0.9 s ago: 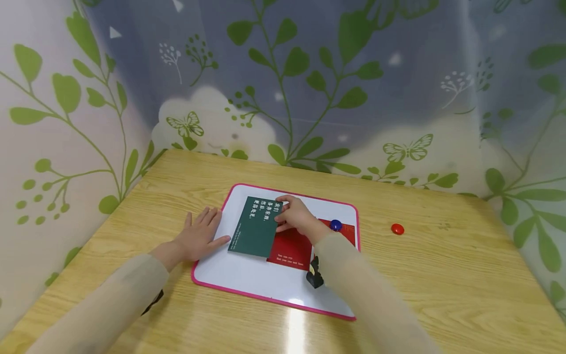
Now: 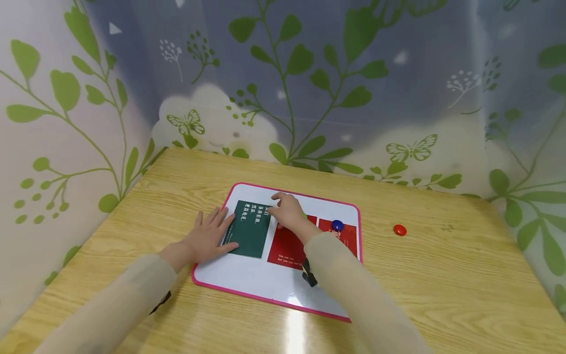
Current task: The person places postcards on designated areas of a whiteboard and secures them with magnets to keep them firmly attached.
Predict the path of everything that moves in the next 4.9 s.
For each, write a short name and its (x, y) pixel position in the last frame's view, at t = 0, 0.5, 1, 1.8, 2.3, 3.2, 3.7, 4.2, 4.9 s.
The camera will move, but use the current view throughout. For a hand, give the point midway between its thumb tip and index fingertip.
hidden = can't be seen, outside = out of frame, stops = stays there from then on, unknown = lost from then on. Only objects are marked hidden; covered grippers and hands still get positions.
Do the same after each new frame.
red round magnet: (400, 230) (400, 230) (400, 230) (400, 230) (400, 230) (400, 229) (395, 228) (379, 221) (336, 203)
left hand: (239, 227) (251, 227) (260, 241) (257, 236) unknown
right hand: (270, 203) (273, 205) (290, 207) (335, 209) (370, 216) (394, 226) (388, 225) (373, 220) (333, 203)

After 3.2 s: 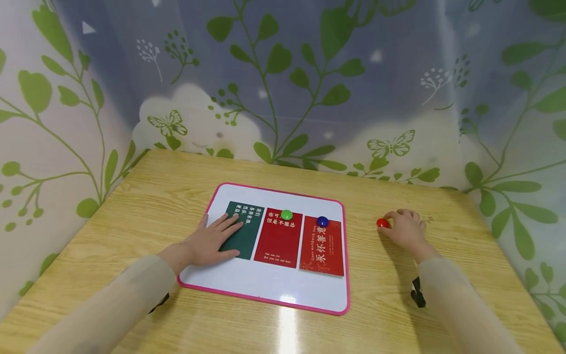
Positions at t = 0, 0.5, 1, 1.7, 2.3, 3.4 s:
red round magnet: (383, 223) (377, 222) (362, 216) (320, 199) (275, 198) (246, 205)
right hand: (377, 220) (372, 220) (357, 216) (318, 200) (274, 198) (247, 204)

